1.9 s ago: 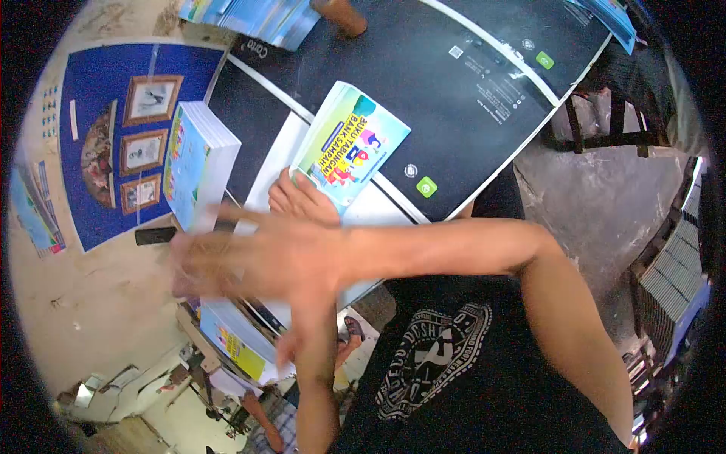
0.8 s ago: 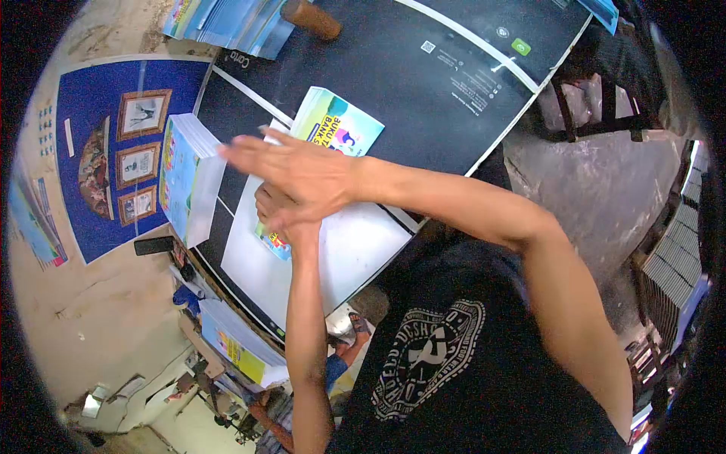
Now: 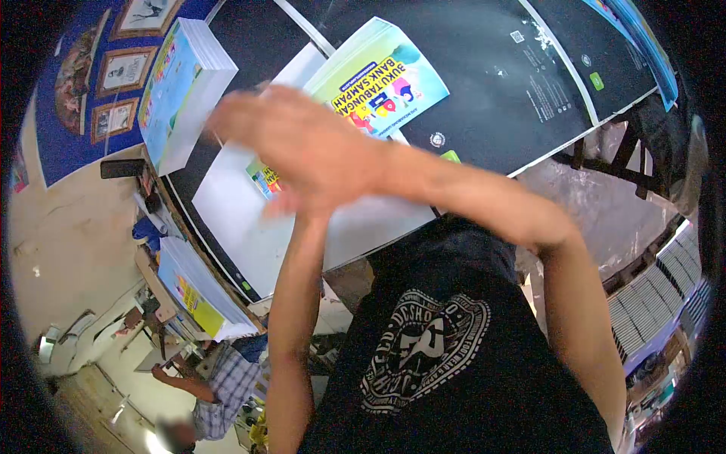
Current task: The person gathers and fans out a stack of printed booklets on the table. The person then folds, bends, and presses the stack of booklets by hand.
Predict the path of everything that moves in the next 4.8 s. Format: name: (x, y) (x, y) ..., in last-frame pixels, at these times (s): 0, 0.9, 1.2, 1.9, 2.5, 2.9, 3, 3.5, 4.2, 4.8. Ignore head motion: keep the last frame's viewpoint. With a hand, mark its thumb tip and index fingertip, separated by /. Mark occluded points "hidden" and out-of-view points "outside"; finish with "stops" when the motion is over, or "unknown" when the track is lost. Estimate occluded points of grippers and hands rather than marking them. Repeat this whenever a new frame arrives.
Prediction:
stack of colorful printed booklets: (339, 111) (331, 120) (333, 114) (326, 127) (312, 136) (286, 151) (287, 153) (300, 140) (299, 140) (296, 145)
left hand: (313, 114)/(283, 106) (291, 126)/(263, 115) (241, 151)/(226, 138) (261, 134)/(250, 118) (262, 126)/(265, 122) (268, 125)/(269, 126) (268, 123)/(268, 125) (252, 126)/(228, 120) (263, 126)/(239, 119) (289, 145)/(264, 136)
right hand: (261, 231)/(209, 134) (267, 130)/(278, 114) (271, 153)/(291, 108) (284, 140)/(287, 111) (223, 107)/(217, 83) (248, 170)/(236, 95) (251, 151)/(234, 79) (308, 105)/(307, 85) (310, 103)/(300, 83) (289, 127)/(286, 102)

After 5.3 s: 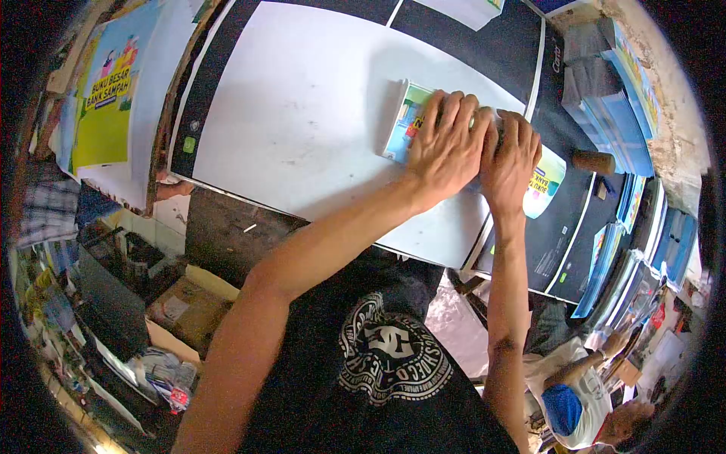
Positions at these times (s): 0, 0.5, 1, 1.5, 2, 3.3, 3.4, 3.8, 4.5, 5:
left hand: (484, 130)/(481, 113) (544, 167)/(553, 122) (489, 128)/(486, 95) (465, 81)/(451, 51) (498, 123)/(486, 86) (597, 197)/(620, 152) (566, 180)/(576, 135) (572, 211)/(585, 159) (542, 157)/(551, 132) (525, 109)/(536, 86)
right hand: (488, 125)/(500, 111) (478, 133)/(492, 109) (476, 130)/(487, 110) (474, 121)/(483, 109) (475, 129)/(486, 110) (486, 130)/(493, 119) (486, 132)/(494, 119) (482, 136)/(495, 119) (493, 129)/(496, 116) (495, 119)/(498, 115)

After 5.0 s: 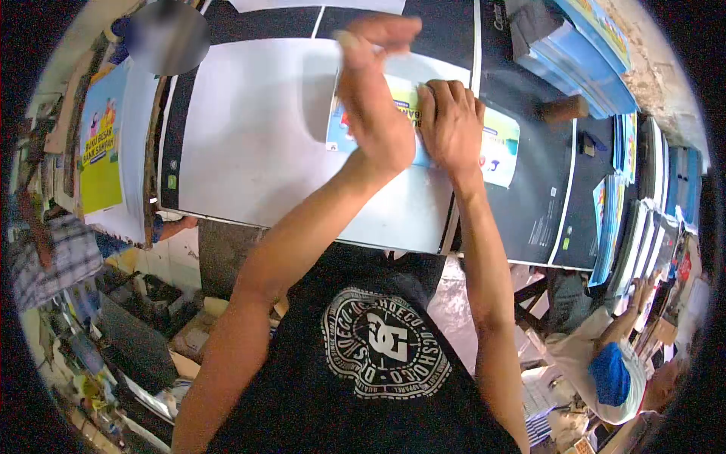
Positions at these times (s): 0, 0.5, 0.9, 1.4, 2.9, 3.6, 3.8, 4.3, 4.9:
left hand: (364, 61)/(410, 37) (406, 90)/(417, 66) (373, 58)/(381, 42) (377, 73)/(366, 45) (430, 79)/(422, 58) (420, 117)/(416, 79) (404, 101)/(400, 72) (401, 99)/(396, 65) (395, 115)/(394, 69)
right hand: (425, 91)/(432, 87) (423, 91)/(435, 88) (423, 89)/(436, 86) (419, 87)/(433, 86) (425, 92)/(438, 87) (428, 89)/(437, 88) (431, 92)/(437, 90) (296, 253)/(309, 105) (360, 177)/(436, 48)

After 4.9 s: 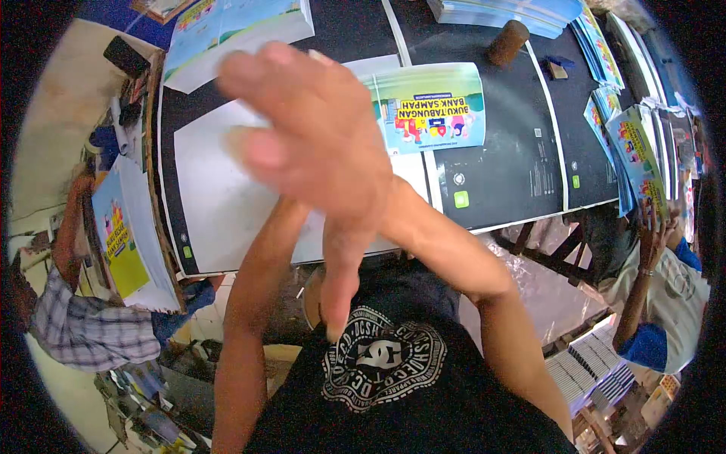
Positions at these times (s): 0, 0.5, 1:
right hand: (272, 204)/(250, 84) (304, 189)/(311, 36) (313, 121)/(325, 56)

